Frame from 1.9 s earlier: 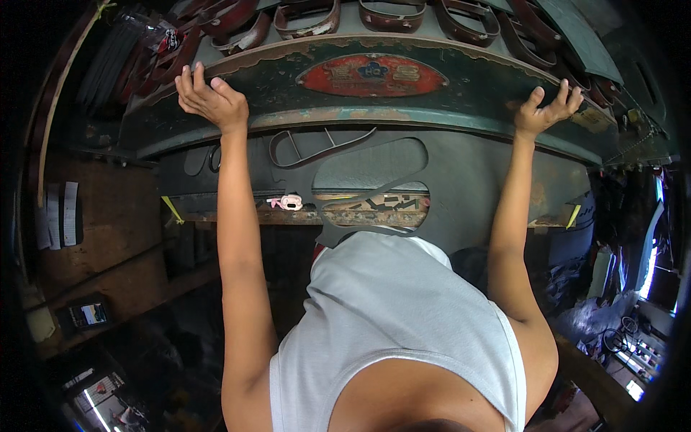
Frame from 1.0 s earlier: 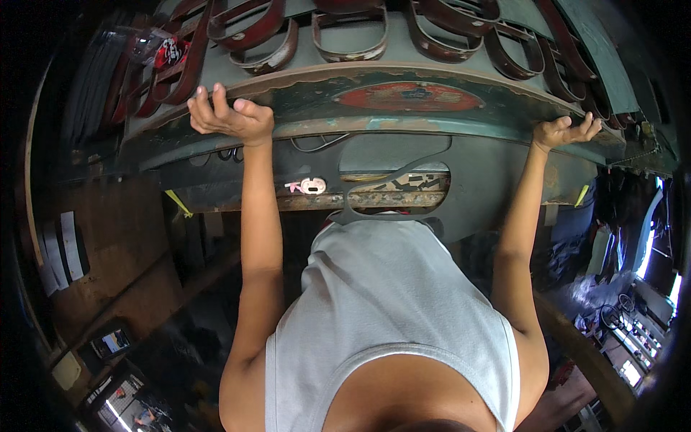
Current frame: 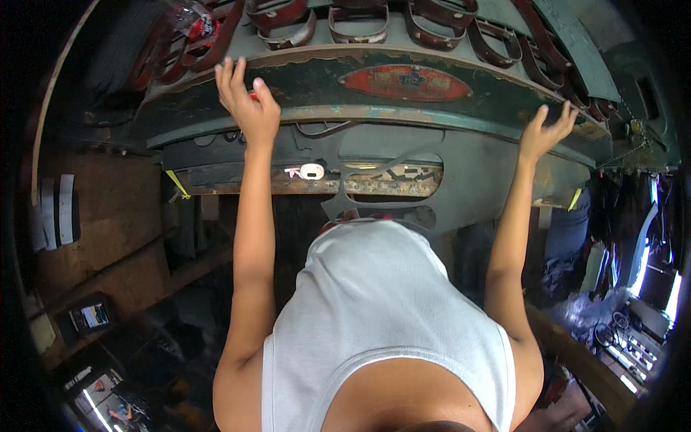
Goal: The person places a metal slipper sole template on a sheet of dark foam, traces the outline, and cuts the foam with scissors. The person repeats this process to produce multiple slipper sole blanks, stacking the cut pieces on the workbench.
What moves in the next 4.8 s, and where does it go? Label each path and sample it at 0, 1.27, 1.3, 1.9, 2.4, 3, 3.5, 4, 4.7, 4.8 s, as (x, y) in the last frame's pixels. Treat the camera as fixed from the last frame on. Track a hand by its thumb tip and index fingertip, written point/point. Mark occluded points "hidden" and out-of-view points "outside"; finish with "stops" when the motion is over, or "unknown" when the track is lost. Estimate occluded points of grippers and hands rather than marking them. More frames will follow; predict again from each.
metal sole-shaped cutting die: (324, 130) (324, 130) (324, 130) (324, 130) (324, 130) (360, 99) (432, 128) (451, 138) (442, 142) (429, 140)
cut dark foam sole blanks: hidden hidden hidden hidden (356, 97) (364, 96) (409, 122) (341, 104) (334, 86) (366, 71)
sliding cutting table with wooden edge: (373, 173) (361, 136) (361, 135) (369, 121) (365, 132) (375, 137) stops
left hand: (256, 87)/(240, 71) (310, 157)/(306, 150) (310, 157)/(306, 150) (310, 157)/(307, 147) (284, 138)/(292, 138) (290, 96)/(295, 90) (352, 129)/(361, 118) (296, 132)/(297, 119) (279, 122)/(280, 107) (302, 109)/(303, 92)
right hand: (543, 111)/(558, 103) (397, 175)/(403, 153) (398, 174)/(404, 152) (403, 171)/(410, 147) (362, 170)/(376, 138) (326, 114)/(336, 108) (417, 149)/(430, 149) (430, 152)/(440, 166) (398, 136)/(409, 136) (380, 133)/(395, 127)

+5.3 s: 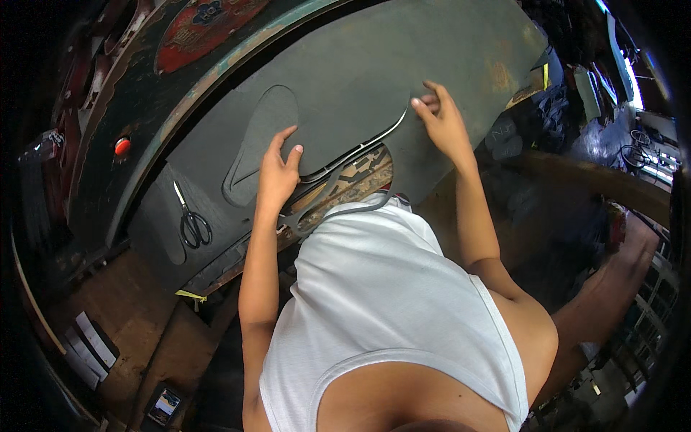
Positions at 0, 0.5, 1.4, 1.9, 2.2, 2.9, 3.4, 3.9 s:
cut dark foam sole blanks: (354, 124) (351, 128) (349, 128) (349, 130) (347, 132) (355, 160) (335, 178) (346, 180)
left hand: (299, 149)/(295, 131) (300, 162)/(281, 149) (299, 174)/(288, 154) (298, 174)/(288, 155) (303, 170)/(293, 157) (189, 250)/(164, 250) (321, 256)/(295, 210) (324, 242)/(309, 202)
right hand: (413, 102)/(421, 87) (397, 99)/(407, 78) (400, 88)/(408, 69) (402, 93)/(410, 75) (403, 84)/(413, 68) (383, 80)/(375, 68) (356, 100)/(339, 90) (406, 105)/(351, 105)

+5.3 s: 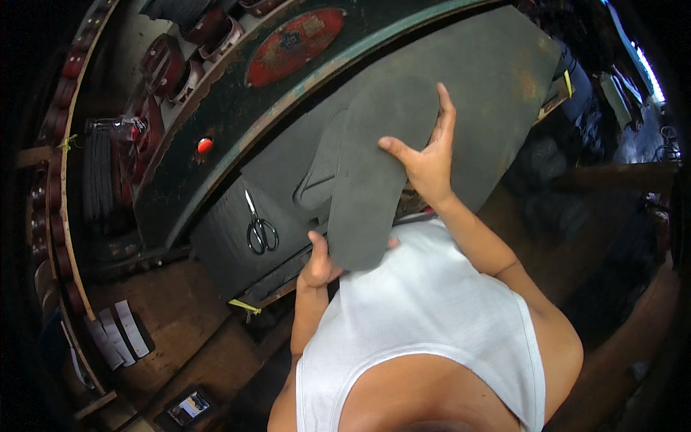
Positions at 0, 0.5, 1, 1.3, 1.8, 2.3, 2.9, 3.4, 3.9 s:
metal sole-shaped cutting die: (396, 136) (396, 136) (396, 136) (396, 136) (405, 140) (410, 133) (368, 129) outside outside
cut dark foam sole blanks: (378, 167) (435, 127) (508, 128) (457, 129) (130, 266) (126, 155) (124, 170) stops
large dark foam sheet with cutouts: (459, 108) (459, 108) (459, 108) (459, 108) (459, 108) (459, 108) (459, 108) (459, 108) (482, 93)
left hand: (307, 231)/(374, 209) (428, 199)/(420, 137) (459, 71)/(449, 42) (408, 173)/(401, 154) (167, 283)/(164, 277) (124, 189)/(135, 185) (380, 222)/(369, 204) outside outside
right hand: (379, 144)/(440, 86) (457, 134)/(439, 125) (518, 140)/(505, 127) (474, 142)/(464, 125) (407, 148)/(406, 123) (404, 135)/(408, 120) (366, 120)/(359, 112) (523, 78)/(540, 70) (537, 101)/(538, 90)

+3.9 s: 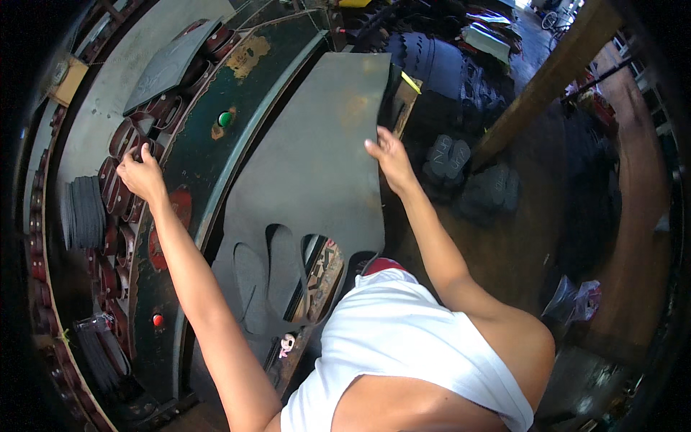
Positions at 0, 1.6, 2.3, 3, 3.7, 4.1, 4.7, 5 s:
large dark foam sheet with cutouts: (313, 178) outside hidden hidden hidden hidden hidden hidden
embossed rectangular foam sheet: (171, 65) (171, 65) (171, 65) (170, 66) (262, 341) (314, 218) (305, 266) (278, 254)
left hand: (144, 144)/(129, 149) (253, 217)/(235, 210) (190, 116)/(193, 129) (179, 71)/(194, 76) (256, 395)/(257, 394) (290, 256)/(276, 255) (262, 323)/(256, 323) (282, 323)/(275, 321)
right hand: (365, 143)/(366, 128) outside (419, 90)/(416, 83) (378, 87)/(374, 78) (357, 206)/(352, 201) (374, 182)/(371, 174) (354, 236)/(355, 227) (310, 216)/(312, 188)

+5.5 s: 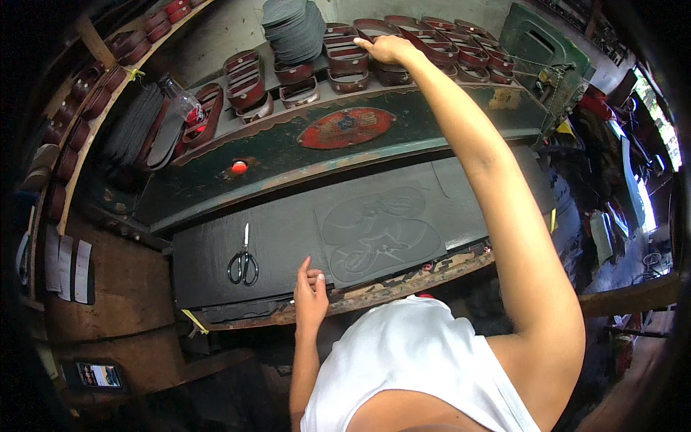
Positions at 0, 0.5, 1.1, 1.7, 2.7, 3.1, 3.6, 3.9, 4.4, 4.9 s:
red-sided metal sole cutting die: (387, 38) (424, 77) (371, 217) (373, 223) (373, 219) (374, 221) (377, 219) (376, 212) (376, 212) hidden
left hand: (320, 278)/(308, 262) (312, 278)/(304, 265) (332, 253)/(316, 227) (328, 262)/(316, 234) (330, 256)/(318, 232) (329, 259)/(317, 235) (334, 255)/(321, 233) (315, 231)/(308, 213) (223, 191)/(199, 181) (224, 225)/(200, 216)
right hand: (354, 36)/(374, 38) (465, 141)/(464, 133) (398, 228)/(396, 222) (418, 226)/(422, 201) (418, 219)/(423, 199) (420, 222)/(422, 205) (423, 221)/(427, 206) (443, 194)/(441, 185) (481, 129)/(505, 111) (492, 155)/(512, 134)

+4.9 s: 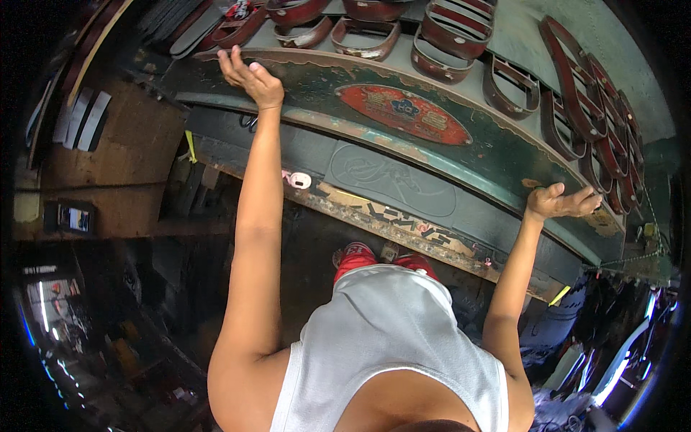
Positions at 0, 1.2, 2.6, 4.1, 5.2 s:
sliding cutting table with wooden edge: (373, 189) (373, 189) (373, 189) (371, 161) (391, 165)
left hand: (256, 62)/(236, 45) (254, 70)/(241, 55) (73, 226)/(71, 245) (64, 233)/(67, 253) (325, 188)/(324, 182)
right hand: (561, 183)/(593, 186) (562, 205)/(580, 200) (447, 238)/(464, 231) (427, 233)/(447, 223) (403, 222)/(414, 216)

